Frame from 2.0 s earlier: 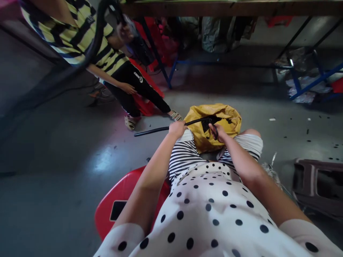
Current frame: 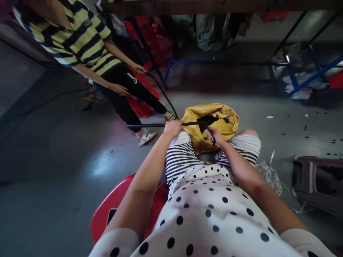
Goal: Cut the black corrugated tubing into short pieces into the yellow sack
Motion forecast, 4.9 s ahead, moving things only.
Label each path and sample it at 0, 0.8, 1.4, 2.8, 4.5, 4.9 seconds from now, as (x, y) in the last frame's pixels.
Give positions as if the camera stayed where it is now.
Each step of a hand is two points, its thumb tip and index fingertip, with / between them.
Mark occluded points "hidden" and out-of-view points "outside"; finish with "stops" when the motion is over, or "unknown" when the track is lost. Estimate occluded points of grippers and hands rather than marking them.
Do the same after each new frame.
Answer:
left hand: (183, 126)/(182, 125) (186, 127)/(186, 126) (185, 127)/(185, 127) (189, 128)/(188, 128) (191, 132)/(191, 131) (189, 128)/(190, 128)
right hand: (203, 129)/(210, 133) (203, 128)/(208, 132) (204, 131)/(209, 137) (204, 135)/(207, 139) (203, 137)/(208, 138) (205, 139)/(210, 138)

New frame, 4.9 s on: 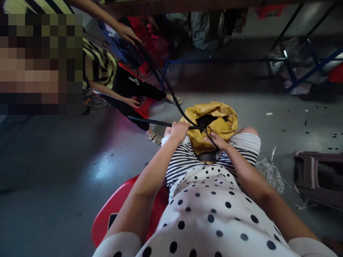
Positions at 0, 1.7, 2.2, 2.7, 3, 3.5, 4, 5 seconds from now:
black corrugated tubing: (166, 124) (172, 131) (172, 131) (172, 130) (174, 131) (174, 130) (173, 128) (172, 125)

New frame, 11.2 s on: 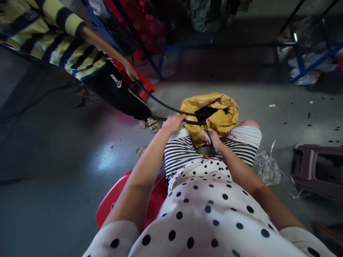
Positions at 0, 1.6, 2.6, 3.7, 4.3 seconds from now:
black corrugated tubing: (176, 121) (192, 113) (207, 107) (188, 126) (168, 127)
black-handled scissors: (208, 133) (208, 131) (214, 129) (232, 127) (217, 145)
left hand: (185, 123)/(186, 122) (190, 122)/(185, 124) (204, 122)/(198, 122) (197, 136)/(192, 135) (193, 125)/(193, 123)
right hand: (200, 131)/(204, 135) (198, 133)/(205, 127) (210, 140)/(216, 133) (219, 129)/(223, 119) (212, 148)/(214, 142)

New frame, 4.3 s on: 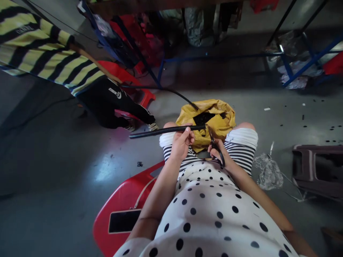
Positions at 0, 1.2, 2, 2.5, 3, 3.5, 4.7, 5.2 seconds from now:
black corrugated tubing: (168, 130) (173, 129) (175, 123) (175, 124) (179, 127) (178, 126) (184, 128) (181, 128)
black-handled scissors: (215, 146) (208, 138) (207, 139) (206, 138) (207, 138) (206, 136) (207, 139) (207, 135)
left hand: (191, 127)/(191, 126) (193, 123)/(193, 129) (195, 122)/(192, 127) (190, 120)/(189, 127) (195, 122)/(194, 130) (195, 121)/(193, 130) (200, 128)/(195, 135) (191, 129)/(191, 130)
right hand: (210, 150)/(212, 144) (202, 138)/(207, 139) (199, 136)/(206, 138) (199, 139)/(203, 139) (200, 136)/(203, 138) (199, 138)/(205, 139) (201, 138)/(205, 138) (201, 133)/(205, 136)

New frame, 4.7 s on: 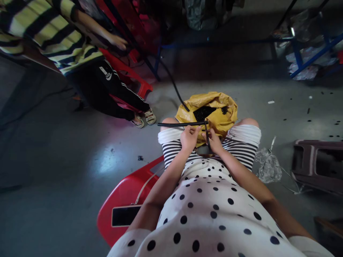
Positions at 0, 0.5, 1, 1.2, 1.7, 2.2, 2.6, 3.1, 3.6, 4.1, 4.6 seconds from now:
black-handled scissors: (207, 136) (208, 131) (207, 128) (207, 128) (210, 129) (212, 131) (213, 131) (207, 132) stops
left hand: (200, 124)/(195, 131) (191, 125)/(191, 125) (189, 122)/(188, 122) (190, 122)/(190, 120) (193, 119)/(192, 118) (198, 123)/(198, 122) (198, 124)/(198, 123) (192, 125)/(192, 126) (191, 126)/(191, 127) (194, 122)/(193, 122) (196, 123)/(195, 123)
right hand: (201, 134)/(205, 134) (201, 129)/(206, 132) (201, 127)/(205, 129) (201, 130)/(207, 126) (205, 131)/(210, 129) (206, 127)/(210, 129) (207, 126)/(210, 130) (201, 129)/(206, 132) stops

